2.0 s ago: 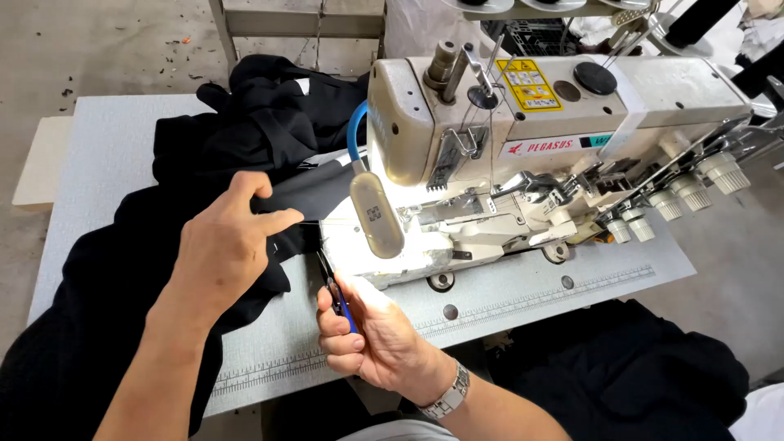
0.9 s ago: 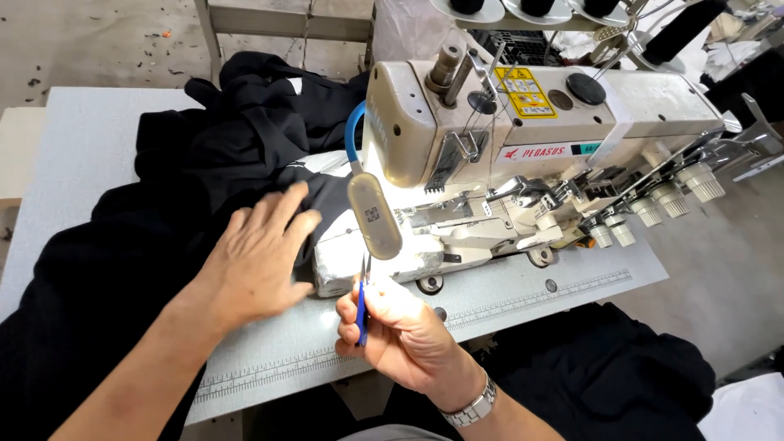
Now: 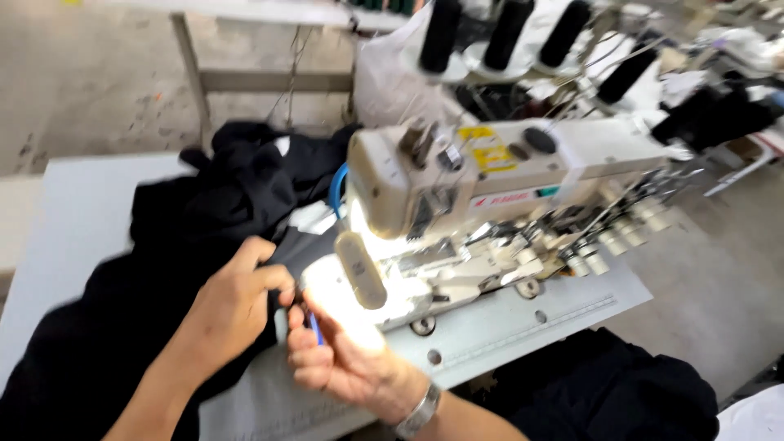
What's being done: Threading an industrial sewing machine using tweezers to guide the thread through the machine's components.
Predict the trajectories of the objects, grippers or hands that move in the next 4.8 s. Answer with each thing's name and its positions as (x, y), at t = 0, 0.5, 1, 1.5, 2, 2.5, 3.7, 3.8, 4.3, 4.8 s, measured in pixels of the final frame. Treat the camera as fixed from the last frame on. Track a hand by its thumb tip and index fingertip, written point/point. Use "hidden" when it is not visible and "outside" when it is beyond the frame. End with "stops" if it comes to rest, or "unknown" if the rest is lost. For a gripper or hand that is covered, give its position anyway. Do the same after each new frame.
blue thread snips: (312, 323) (375, 374) (443, 353) (436, 358) (436, 360) (436, 362) (435, 358) (435, 358) (430, 358) (521, 390)
black garment: (178, 263) (199, 303) stops
black sewing thread: hidden hidden (466, 162) (422, 161) (404, 171) (432, 190) (377, 158) (346, 151) (424, 172) (356, 288)
left hand: (267, 294)/(279, 304) (222, 234)/(222, 206) (466, 187)/(458, 155) (412, 161)/(408, 173) (388, 172)/(390, 170) (426, 229)/(424, 178) (346, 155)/(352, 154) (275, 130)/(286, 129) (405, 190)/(420, 171) (339, 311)/(355, 291)
right hand: (308, 292)/(300, 321) (355, 375)/(353, 369) (415, 336)/(421, 351) (410, 342)/(418, 355) (411, 344)/(418, 357) (413, 348)/(419, 360) (409, 344)/(418, 358) (409, 344)/(418, 358) (405, 344)/(411, 353) (484, 344)/(478, 334)

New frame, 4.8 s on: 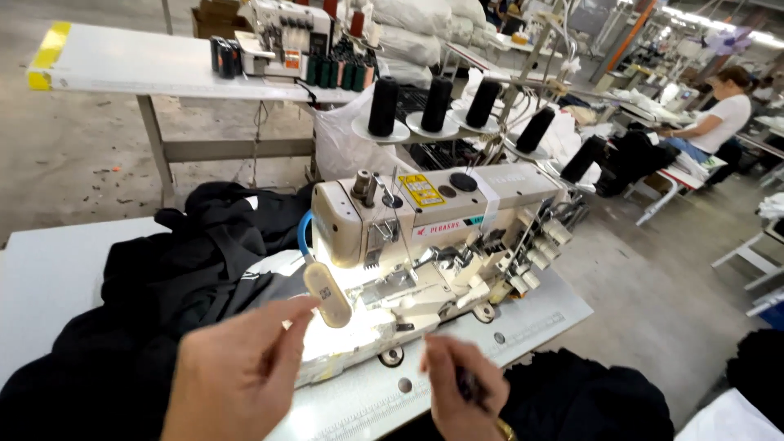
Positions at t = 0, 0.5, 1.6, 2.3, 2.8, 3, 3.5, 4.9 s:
blue thread snips: (468, 385) (427, 294) (400, 346) (405, 375) (445, 350) (416, 359) (410, 348) (440, 345)
black sewing thread: (321, 304) (359, 282) (353, 273) (373, 348) (395, 346) (367, 376) (376, 352) (391, 314)
left hand: (307, 325)/(320, 306) (318, 338)/(301, 367) (350, 230)/(351, 227) (362, 295)/(373, 261) (372, 386)/(380, 364) outside/(367, 424) (296, 323)/(291, 309) (342, 345)/(343, 332)
right hand: (435, 349)/(429, 342) (382, 284)/(363, 282) (370, 333)/(353, 330) (373, 361)/(373, 373) (417, 341)/(399, 323) (385, 361)/(372, 372) (381, 348)/(374, 354) (412, 326)/(401, 317)

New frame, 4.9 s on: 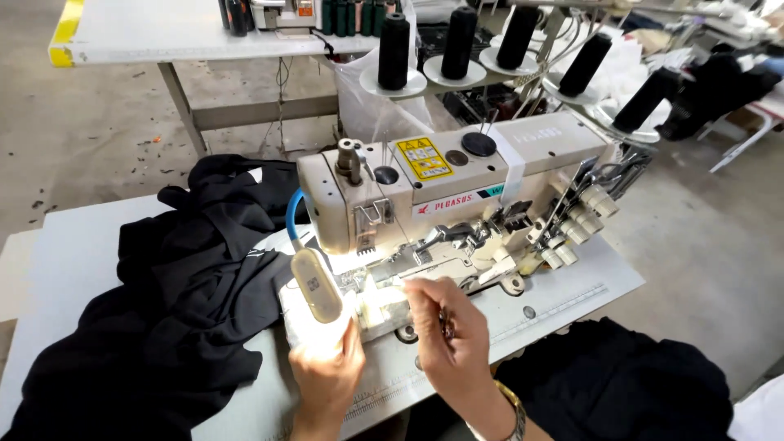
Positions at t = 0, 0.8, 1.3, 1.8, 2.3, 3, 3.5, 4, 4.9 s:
blue thread snips: (446, 323) (394, 261) (396, 270) (401, 298) (402, 314) (379, 320) (396, 360) (414, 388) (487, 358)
black sewing thread: (398, 285) (368, 231) (377, 236) (374, 267) (357, 284) (370, 302) (350, 360) (374, 398) (421, 358)
left hand: (351, 316)/(351, 302) (337, 342)/(341, 337) (322, 340)/(331, 327) (324, 350)/(327, 339) (307, 363)/(312, 356) (269, 345)/(276, 356) (182, 308)/(194, 314) (123, 310)/(123, 320) (372, 361)/(388, 361)
right hand: (415, 302)/(403, 292) (355, 241)/(357, 243) (363, 251)/(364, 249) (364, 284)/(369, 276) (372, 299)/(364, 293) (360, 309)/(361, 325) (365, 362)/(351, 364) (385, 394)/(375, 403) (460, 365)/(454, 375)

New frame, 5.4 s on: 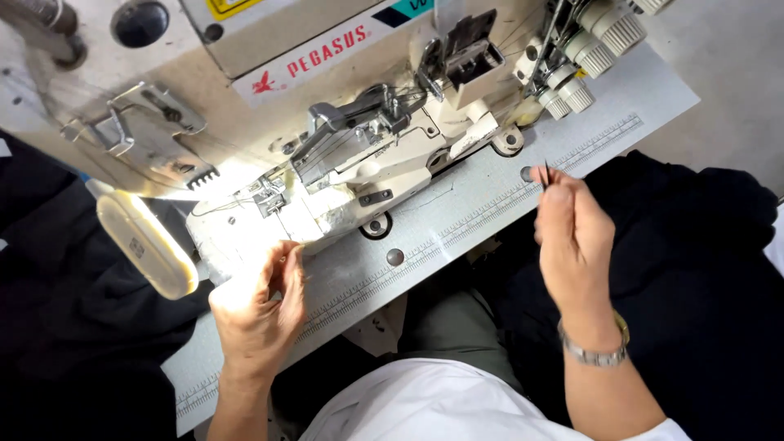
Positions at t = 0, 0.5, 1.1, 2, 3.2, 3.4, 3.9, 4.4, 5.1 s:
blue thread snips: (546, 181) (338, 289) (423, 241) (449, 214) stops
black sewing thread: (298, 245) (296, 247) (296, 255) (289, 240) (267, 215) (266, 206) (272, 197) stops
left hand: (292, 257)/(286, 246) (293, 260)/(291, 262) (300, 268)/(310, 274) (282, 251)/(271, 219) (277, 216)/(256, 221) (266, 210)/(257, 216) (259, 209)/(247, 205) (269, 200)/(257, 193) (278, 192)/(257, 187)
right hand: (559, 189)/(526, 180) (332, 254)/(322, 293) (402, 246)/(412, 234) (302, 261)/(315, 276) (274, 222)/(274, 231) (281, 212)/(277, 213) (282, 193)/(277, 210) (280, 195)/(274, 201) (280, 198)/(280, 204)

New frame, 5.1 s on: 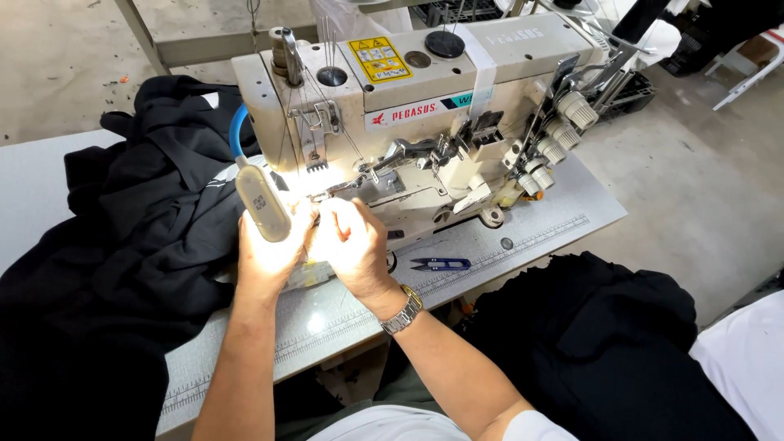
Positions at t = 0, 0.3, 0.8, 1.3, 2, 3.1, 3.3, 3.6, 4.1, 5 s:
left hand: (317, 212)/(301, 206) (314, 214)/(299, 205) (310, 220)/(293, 211) (308, 219)/(293, 212) (307, 221)/(293, 212) (301, 219)/(295, 220) (303, 218)/(295, 216) (300, 217)/(296, 219) (298, 219)/(296, 221) (293, 207)/(296, 211)
right hand: (328, 209)/(329, 212) (329, 209)/(329, 214) (334, 207)/(331, 210) (332, 206)/(331, 210) (325, 211)/(321, 207) (320, 208)/(317, 200) (316, 205)/(316, 195) (321, 206)/(318, 197) (318, 209)/(314, 197) (311, 211)/(312, 196)

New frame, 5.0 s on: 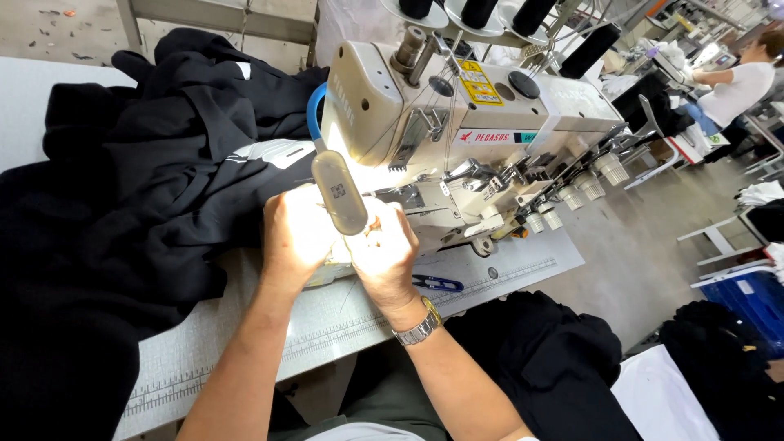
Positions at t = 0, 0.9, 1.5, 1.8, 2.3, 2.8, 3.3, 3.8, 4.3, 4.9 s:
black sewing thread: (349, 220) (345, 223) (376, 234) (386, 231) (385, 238) (384, 242) (376, 254) (370, 274) (371, 285) (367, 278)
left hand: (328, 208)/(329, 212) (339, 240)/(327, 225) (347, 247)/(338, 234) (353, 246)/(357, 242) (388, 266)/(377, 240) (376, 237)/(379, 234) (356, 225)/(352, 230) (343, 230)/(326, 252) (314, 224)/(303, 231) (348, 278)/(357, 291)
right hand: (357, 216)/(367, 202) (355, 210)/(345, 211) (399, 247)/(399, 243) (417, 230)/(415, 232) (386, 250)/(395, 254) (390, 262)/(399, 272) (385, 280)/(399, 293) (378, 298)/(380, 287) (401, 310)/(396, 313) (439, 254)/(423, 226)

